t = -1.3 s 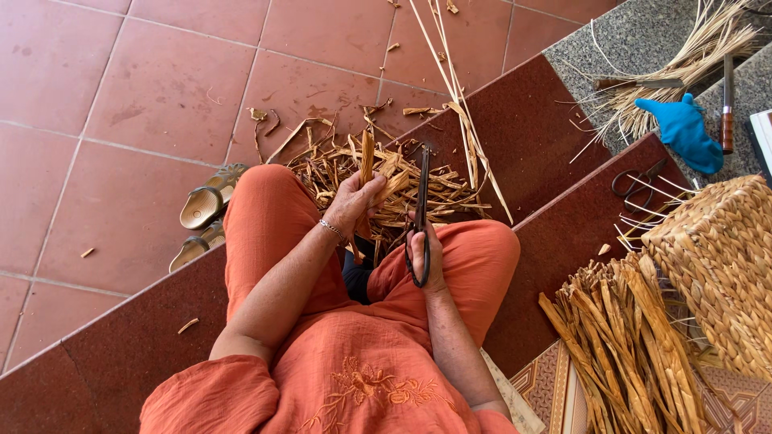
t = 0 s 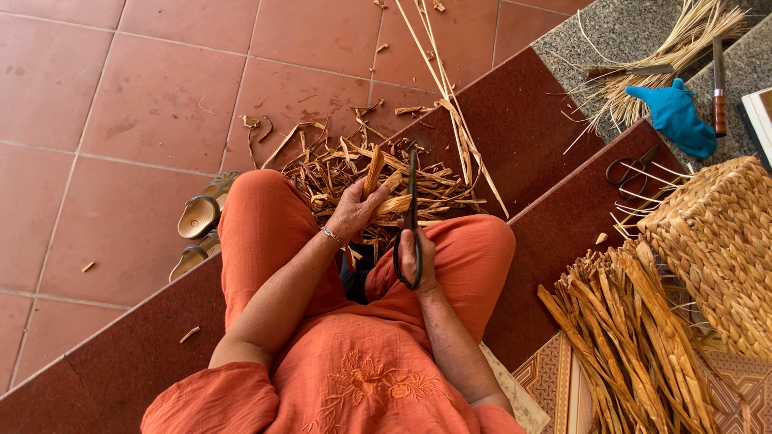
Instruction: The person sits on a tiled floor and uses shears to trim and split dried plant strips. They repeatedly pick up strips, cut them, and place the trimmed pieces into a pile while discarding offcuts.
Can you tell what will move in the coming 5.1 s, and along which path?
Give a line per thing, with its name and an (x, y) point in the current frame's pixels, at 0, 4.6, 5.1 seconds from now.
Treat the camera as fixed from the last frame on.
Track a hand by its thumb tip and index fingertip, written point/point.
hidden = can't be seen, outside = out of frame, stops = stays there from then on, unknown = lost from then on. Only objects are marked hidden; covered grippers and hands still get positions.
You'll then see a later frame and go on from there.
large black shears: (410, 221) (440, 193) (506, 303)
bunch of dried plant strips: (373, 187) hidden outside
right hand: (406, 229)/(399, 220) (424, 190)/(426, 193) (512, 215)/(526, 223)

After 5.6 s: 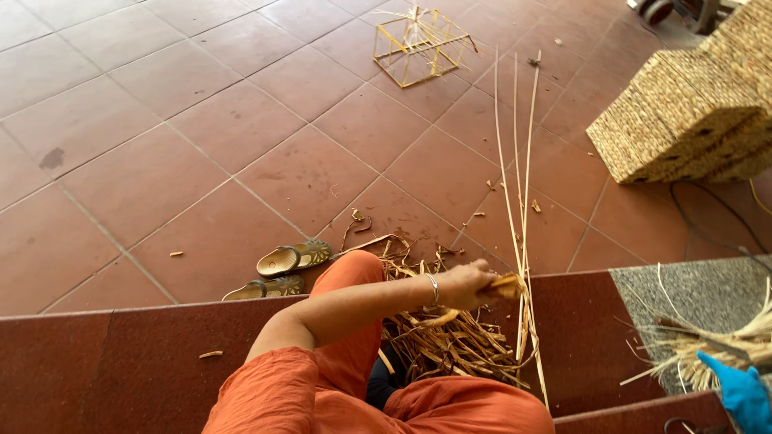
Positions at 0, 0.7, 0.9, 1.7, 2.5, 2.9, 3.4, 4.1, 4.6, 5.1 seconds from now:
bunch of dried plant strips: (501, 287) (495, 378) outside outside hidden hidden hidden hidden hidden hidden
bunch of dried plant strips: hidden hidden hidden hidden hidden hidden hidden (475, 361) (480, 380) (528, 366)
left hand: (495, 305)/(494, 295) (499, 401)/(524, 367) (477, 402)/(506, 377) (426, 344)/(429, 340) (421, 374)/(429, 366) (437, 358)/(448, 343) (445, 346)/(450, 341) (469, 365)/(473, 352) (471, 383)/(467, 392) (526, 373)/(513, 384)
right hand: (536, 409)/(551, 411) (475, 383)/(486, 372) outside outside outside (546, 431)/(546, 425) (517, 380)/(513, 374) (488, 361)/(483, 355) (510, 366)/(501, 361) (559, 363)/(545, 355)

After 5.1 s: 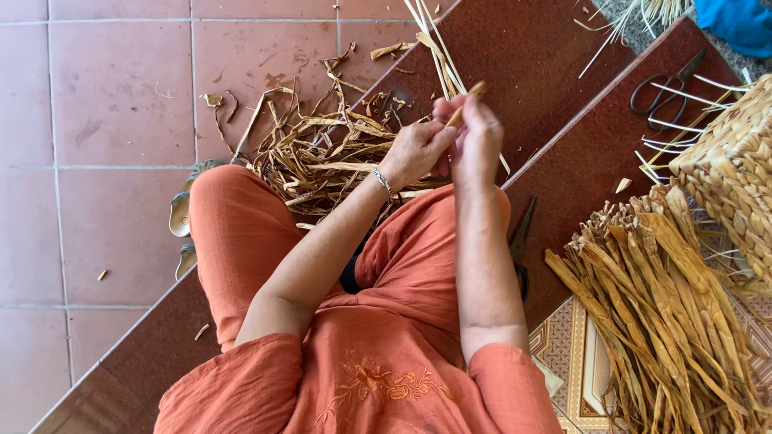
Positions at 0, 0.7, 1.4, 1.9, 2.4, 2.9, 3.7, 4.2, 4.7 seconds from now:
bunch of dried plant strips: (449, 125) (525, 105) (456, 168) (420, 138) (409, 130) (439, 139) (532, 106) (514, 141) (444, 94)
left hand: (451, 134)/(447, 153) (353, 180)/(349, 187) (388, 159)/(384, 149) (396, 164)/(399, 153) (415, 132)/(416, 125) (420, 150)/(417, 161) (340, 162)/(337, 169) (338, 178)/(340, 154) (359, 186)/(359, 173)
right hand: (477, 98)/(458, 101) (724, 9)/(698, 3) (495, 105)/(487, 111) (430, 112)/(426, 112) (420, 121)/(412, 108) (499, 81)/(482, 82) outside (542, 43)/(542, 50) (429, 70)/(435, 58)

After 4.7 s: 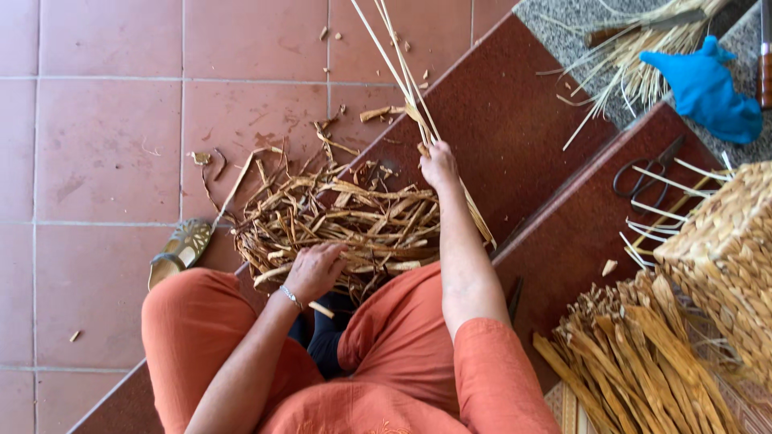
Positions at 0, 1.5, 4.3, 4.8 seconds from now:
bunch of dried plant strips: (431, 169) (383, 228) hidden (258, 175)
left hand: (344, 262)/(345, 246) (351, 259)/(357, 240) (369, 232)/(322, 166) (308, 188)/(317, 194)
right hand: (416, 146)/(422, 135) (394, 215)/(385, 203) unknown

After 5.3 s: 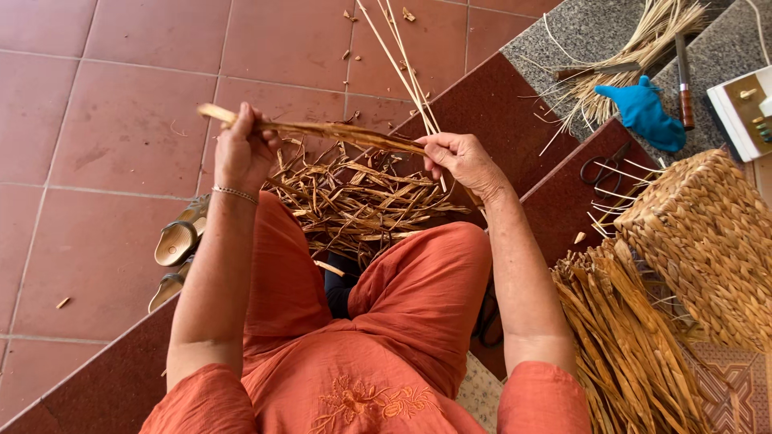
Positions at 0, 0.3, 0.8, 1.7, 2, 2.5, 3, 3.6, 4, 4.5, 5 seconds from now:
large black shears: (489, 313) (489, 313) (499, 308) (511, 302) (511, 276) (378, 230) (393, 227) (402, 223) (406, 222) (418, 225) (523, 235)
bunch of dried plant strips: (344, 133) (372, 174) (363, 176) (340, 159) (334, 155) (341, 168) (341, 181) (350, 185) (346, 194) (352, 193) (320, 170)
left hand: (245, 102)/(256, 114) (353, 190)/(354, 196) (375, 172)/(378, 178) (345, 158)/(346, 166) (340, 157)/(341, 163) (349, 170)/(349, 179) (355, 174)/(361, 178) (346, 189)/(354, 188) (339, 195)/(345, 197) (349, 189)/(355, 193) (333, 167)/(343, 147)
right hand: (425, 148)/(416, 143) (418, 160)/(412, 163) (477, 163)/(481, 155) (505, 306)/(512, 303) (522, 303)/(490, 276) (393, 230)/(362, 221) (397, 228)/(378, 227) (414, 227)/(392, 206) (414, 223)/(394, 206) (428, 228)/(404, 220) (525, 233)/(510, 227)

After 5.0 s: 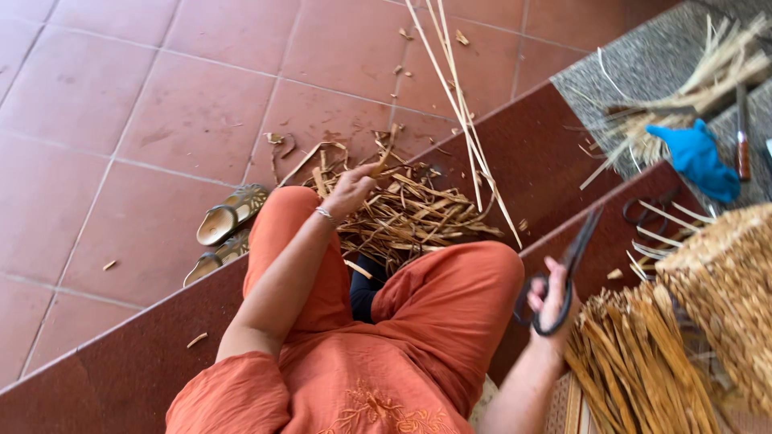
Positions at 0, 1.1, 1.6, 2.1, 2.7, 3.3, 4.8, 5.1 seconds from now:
large black shears: (563, 272) hidden hidden hidden (527, 338) stops
bunch of dried plant strips: (364, 178) (450, 204) (450, 200) (465, 216) (553, 299) (568, 350) hidden hidden
left hand: (378, 177)/(389, 160) (443, 212)/(444, 179) (436, 225)/(436, 178) (399, 230)/(394, 216) (403, 255)/(402, 243) (452, 249)/(456, 252) (457, 221)/(462, 213) (384, 190)/(384, 182)
right hand: (564, 271)/(548, 263) (443, 203)/(459, 197) (432, 189)/(440, 192) (610, 187)/(597, 189) (693, 358)/(667, 347) outside/(746, 432) outside outside

